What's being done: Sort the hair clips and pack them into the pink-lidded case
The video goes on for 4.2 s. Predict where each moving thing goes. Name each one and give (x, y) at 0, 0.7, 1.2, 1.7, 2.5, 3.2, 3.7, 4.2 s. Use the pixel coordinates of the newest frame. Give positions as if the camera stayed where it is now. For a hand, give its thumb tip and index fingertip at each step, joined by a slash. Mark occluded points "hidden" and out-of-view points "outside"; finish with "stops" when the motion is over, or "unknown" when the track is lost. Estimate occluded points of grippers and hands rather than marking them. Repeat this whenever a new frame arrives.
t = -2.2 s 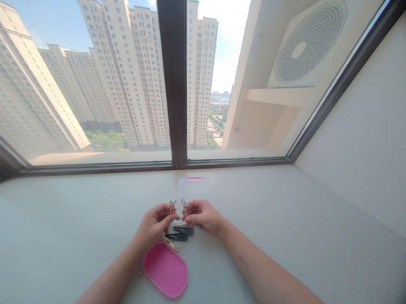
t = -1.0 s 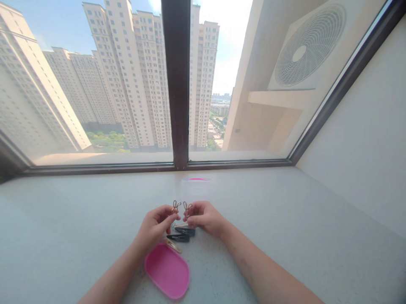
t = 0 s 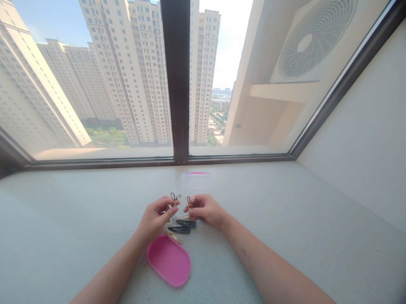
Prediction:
brown bunny-shaped hair clip: (175, 200) (175, 201) (176, 201) (176, 202) (180, 207) (180, 207) (179, 205) (189, 199)
brown bunny-shaped hair clip: (190, 203) (189, 201) (187, 200) (187, 199) (184, 206) (184, 207) (183, 206) (189, 194)
left hand: (178, 207)/(179, 206) (179, 208)/(180, 206) (180, 210)/(179, 208) (180, 211)/(179, 210) (182, 214)/(183, 219) (183, 212)/(185, 219) (181, 209)/(187, 207) (179, 208)/(183, 202)
right hand: (189, 215)/(189, 209) (188, 212)/(189, 207) (187, 211)/(187, 207) (186, 209)/(186, 206) (184, 215)/(184, 206) (183, 218)/(184, 208) (184, 213)/(181, 204) (197, 201)/(193, 199)

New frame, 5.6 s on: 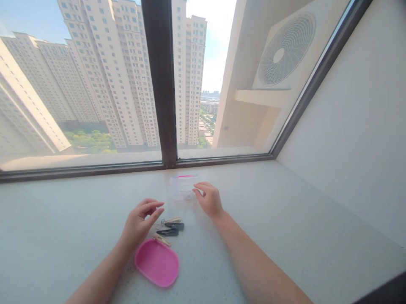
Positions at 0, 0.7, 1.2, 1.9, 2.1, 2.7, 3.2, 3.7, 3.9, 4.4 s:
beige hair clip: (162, 240) (162, 240) (164, 243) (159, 225) (157, 213) (162, 212) (163, 209) (164, 208) (161, 209) (158, 210)
beige hair clip: (173, 220) (173, 220) (173, 220) (176, 203) (178, 201) (175, 207) stops
left hand: (162, 209)/(165, 206) (162, 221)/(162, 225) (162, 233)/(164, 232) (159, 220)/(160, 216) (156, 211)/(160, 210) (167, 216)/(168, 219) (169, 217)/(172, 213) (170, 218)/(173, 213) (166, 216)/(168, 214) (164, 213)/(165, 212)
right hand: (196, 190)/(192, 187) (180, 225)/(178, 218) (180, 221)/(175, 217) (181, 209)/(177, 205) (178, 209)/(179, 208) (172, 216)/(173, 213) stops

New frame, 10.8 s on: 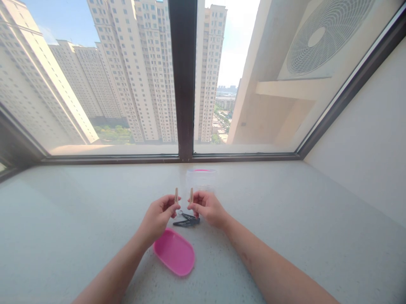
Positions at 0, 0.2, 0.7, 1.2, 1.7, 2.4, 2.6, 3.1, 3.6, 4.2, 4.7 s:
beige hair clip: (176, 195) (176, 195) (176, 195) (175, 195) (175, 195) (174, 195) (173, 198) (175, 196) (176, 196) (166, 189) (169, 189)
left hand: (181, 205)/(183, 200) (181, 205)/(183, 199) (181, 204)/(183, 199) (180, 202)/(182, 199) (178, 202)/(180, 200) (179, 201)/(180, 197) (178, 201)/(180, 199) (180, 203)/(182, 200) (181, 204)/(184, 199) (171, 195)/(172, 191) (174, 196)/(175, 194)

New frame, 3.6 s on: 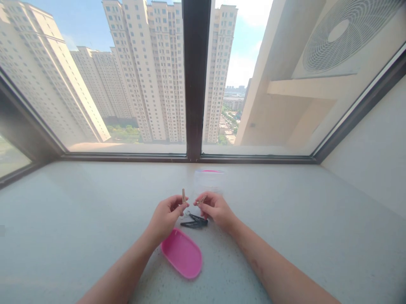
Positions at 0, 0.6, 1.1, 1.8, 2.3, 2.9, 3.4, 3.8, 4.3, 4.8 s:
beige hair clip: (183, 196) (174, 188) (177, 188) (179, 189) (176, 192) (179, 192) stops
beige hair clip: (200, 202) (201, 195) stops
left hand: (188, 204)/(191, 199) (179, 195)/(179, 190) (182, 195)/(183, 194) (183, 196)/(181, 191) (179, 198)/(181, 191) (183, 200)/(184, 194) (184, 200)/(185, 195) (186, 199)/(186, 198) (187, 200)/(187, 199) (187, 201)/(187, 201)

